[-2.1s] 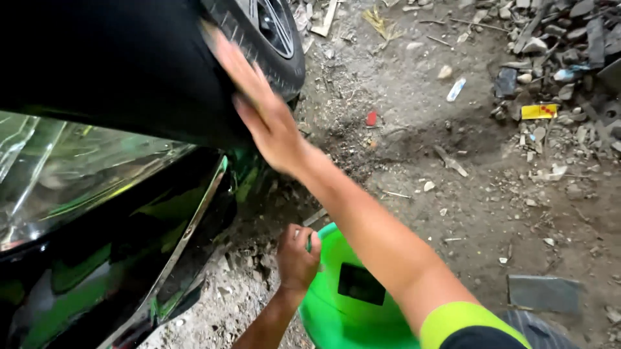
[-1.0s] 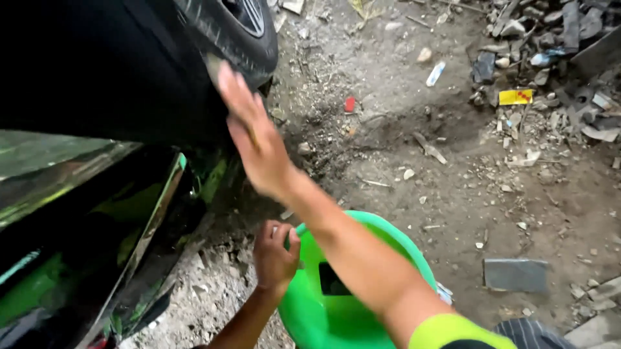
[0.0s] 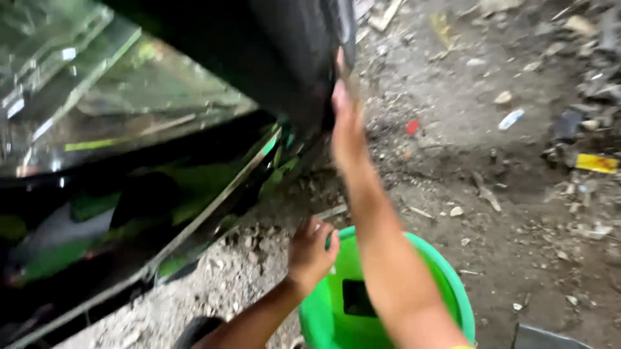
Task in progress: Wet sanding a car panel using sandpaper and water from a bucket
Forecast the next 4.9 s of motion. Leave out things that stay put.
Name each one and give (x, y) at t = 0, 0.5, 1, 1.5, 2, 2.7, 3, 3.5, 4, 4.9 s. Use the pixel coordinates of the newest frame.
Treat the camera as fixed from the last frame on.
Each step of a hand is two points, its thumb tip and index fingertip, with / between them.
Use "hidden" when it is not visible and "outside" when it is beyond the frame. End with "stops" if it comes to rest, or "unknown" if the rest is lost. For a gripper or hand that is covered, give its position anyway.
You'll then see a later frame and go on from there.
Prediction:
folded gray and yellow sandpaper: (345, 76) (313, 74) (334, 42) (312, 127) (337, 112) (334, 115) (323, 159) (356, 263) (359, 220) (319, 116)
left hand: (333, 235)/(329, 234) (330, 231)/(328, 229) (329, 232)/(327, 228) (328, 229)/(325, 225) (331, 229)/(329, 221) (329, 225)/(326, 217) (320, 224)/(323, 221) (317, 221)/(324, 228) (325, 221)/(328, 229) (331, 232)/(328, 221)
right hand: (334, 102)/(331, 82) (302, 95)/(305, 48) (320, 66)/(318, 30) (309, 133)/(320, 93) (325, 120)/(332, 103) (329, 107)/(336, 94) (322, 167)/(324, 143) (352, 283)/(358, 264) (373, 238)/(380, 227) (316, 118)/(325, 93)

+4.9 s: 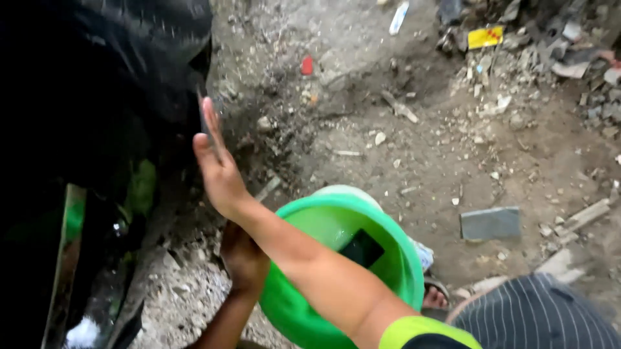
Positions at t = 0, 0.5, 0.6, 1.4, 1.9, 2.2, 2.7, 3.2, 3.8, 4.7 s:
folded gray and yellow sandpaper: (206, 121) (219, 101) (216, 157) (283, 160) (317, 221) (312, 227) (306, 225) (304, 227) (309, 223) (295, 214)
small white cloth: hidden hidden hidden hidden (261, 281) (264, 270) (272, 273) (266, 271) (260, 280) (260, 306)
left hand: (268, 233)/(261, 223) (268, 234)/(270, 238) (270, 226)/(272, 230) (270, 218)/(270, 221) (294, 246)/(284, 232) (282, 240)/(276, 251) (286, 244)/(286, 240) (287, 252)/(282, 229) (287, 270)/(283, 262) (279, 265)/(279, 288)
right hand: (200, 125)/(204, 93) (215, 110)/(218, 90) (203, 150)/(212, 122) (297, 146)/(294, 142) (328, 218)/(326, 205) (329, 239)/(323, 214) (334, 248)/(325, 193) (337, 219)/(332, 216) (341, 205)/(339, 203) (334, 224)/(328, 233)

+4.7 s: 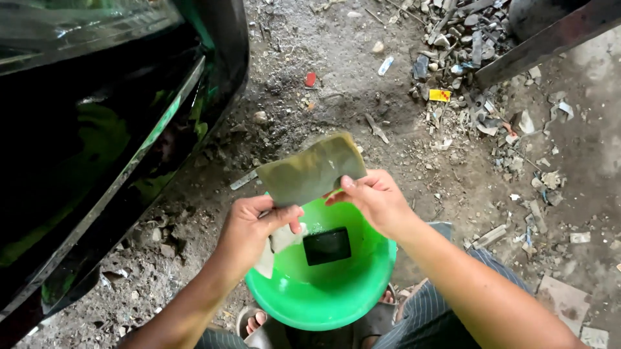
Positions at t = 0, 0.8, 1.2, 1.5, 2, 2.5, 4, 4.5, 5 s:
folded gray and yellow sandpaper: (311, 171) (322, 196) (310, 224) (299, 200) (275, 149) (242, 75) (247, 57) (244, 77) (237, 71)
small white cloth: (279, 242) (269, 244) (249, 212) (261, 225) hidden hidden hidden hidden hidden
left hand: (300, 207)/(296, 228) (296, 215)/(285, 233) (260, 181)/(250, 185) (278, 203)/(264, 187) (273, 204)/(263, 189) (274, 204)/(268, 182) (263, 217)/(260, 198) (274, 209)/(262, 194) (265, 209)/(258, 193)
right hand: (345, 180)/(338, 188) (342, 206)/(319, 192) (325, 225)/(303, 214) (299, 229)/(301, 230) (260, 76)/(267, 32) (235, 67)/(236, 22) (246, 63)/(237, 59) (244, 72)/(238, 78) (244, 75)/(238, 52)

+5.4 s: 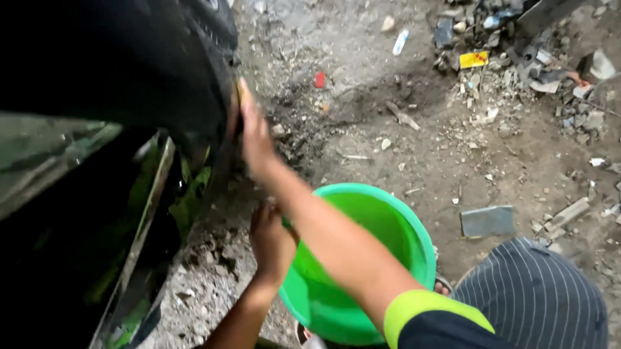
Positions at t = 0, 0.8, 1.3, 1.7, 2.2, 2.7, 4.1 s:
folded gray and yellow sandpaper: (242, 95) (234, 83) (229, 107) (239, 96) (254, 108) (231, 73) (393, 99)
left hand: (300, 222)/(287, 214) (298, 221)/(287, 207) (300, 221)/(288, 205) (302, 228)/(285, 205) (296, 218)/(286, 205) (304, 219)/(292, 206) (235, 61)/(211, 38)
right hand: (240, 102)/(238, 89) (230, 94)/(223, 55) (224, 120)/(229, 77) (242, 108)/(239, 97) (241, 88)/(237, 105) (226, 61)/(222, 46) (392, 112)/(379, 79)

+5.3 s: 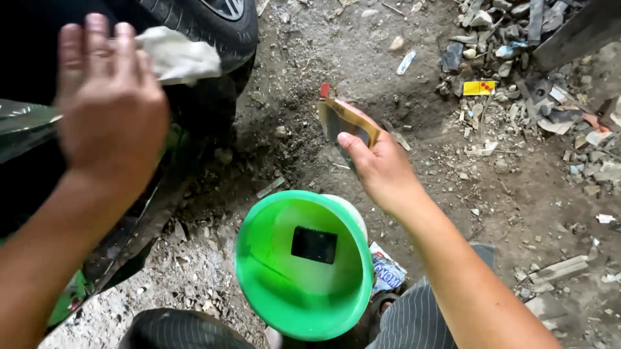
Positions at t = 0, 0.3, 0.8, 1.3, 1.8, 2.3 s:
folded gray and yellow sandpaper: (346, 126) (325, 140) (305, 187) (294, 195) stops
small white cloth: (175, 56) (230, 217) (276, 233) (261, 233) (268, 234) (260, 234)
left hand: (148, 72)/(144, 49) (186, 211)/(200, 198) (268, 198)/(270, 208) (258, 197)/(259, 218) (249, 194)/(257, 219) (262, 204)/(254, 235)
right hand: (344, 139)/(334, 112) (336, 141)/(331, 119) (321, 181)/(313, 165) (310, 204)/(306, 156) (313, 195)/(319, 203) (321, 199)/(334, 214)

